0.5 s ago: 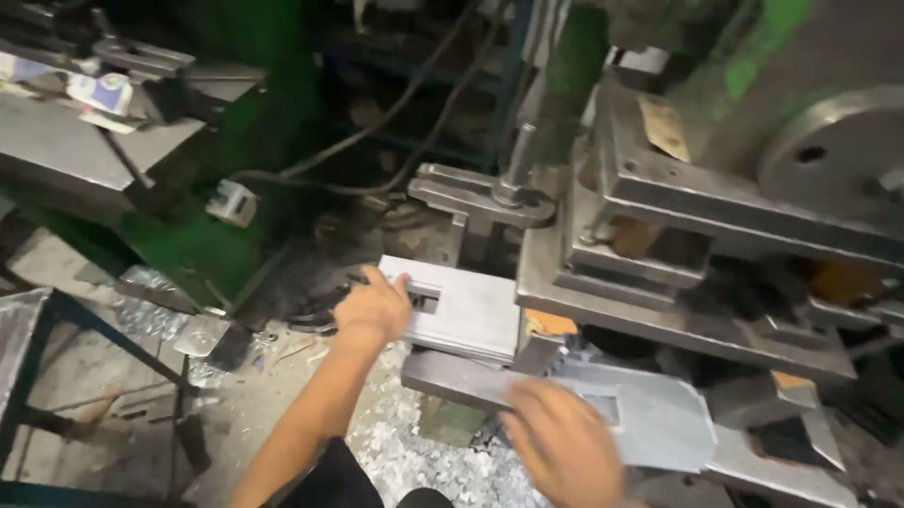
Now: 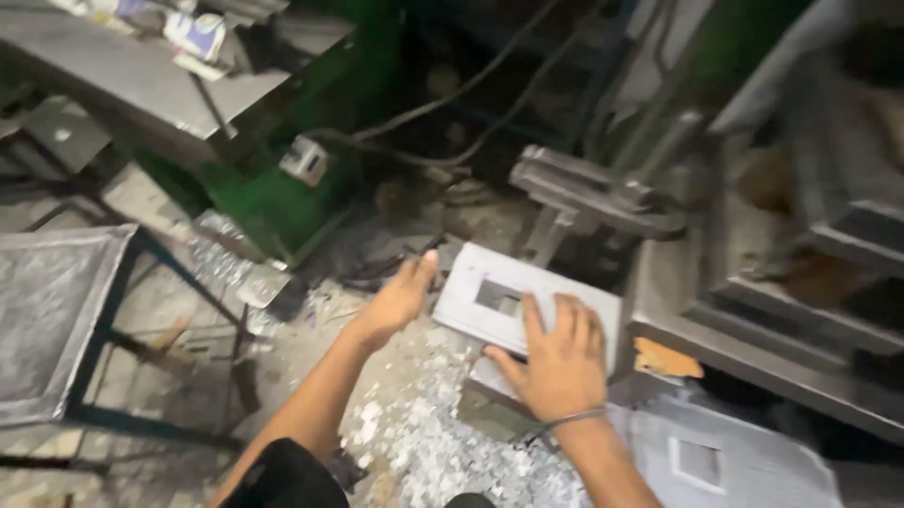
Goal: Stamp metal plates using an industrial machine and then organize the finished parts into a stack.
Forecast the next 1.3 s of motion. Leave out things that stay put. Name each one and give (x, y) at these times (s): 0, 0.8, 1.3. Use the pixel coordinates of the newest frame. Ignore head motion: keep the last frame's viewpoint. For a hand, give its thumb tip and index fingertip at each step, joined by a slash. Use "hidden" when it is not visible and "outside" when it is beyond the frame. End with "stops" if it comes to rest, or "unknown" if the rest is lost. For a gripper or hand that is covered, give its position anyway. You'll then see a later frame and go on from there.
stack of gray metal plates with rectangular cutouts: (528, 306) (499, 305) (502, 307)
metal stool with teal legs: (56, 322) (87, 296) (109, 327)
left hand: (427, 268)/(405, 273) (235, 342)/(231, 326) (280, 335)/(271, 315)
right hand: (486, 359)/(525, 297) (465, 342)/(501, 292) (464, 348)/(502, 296)

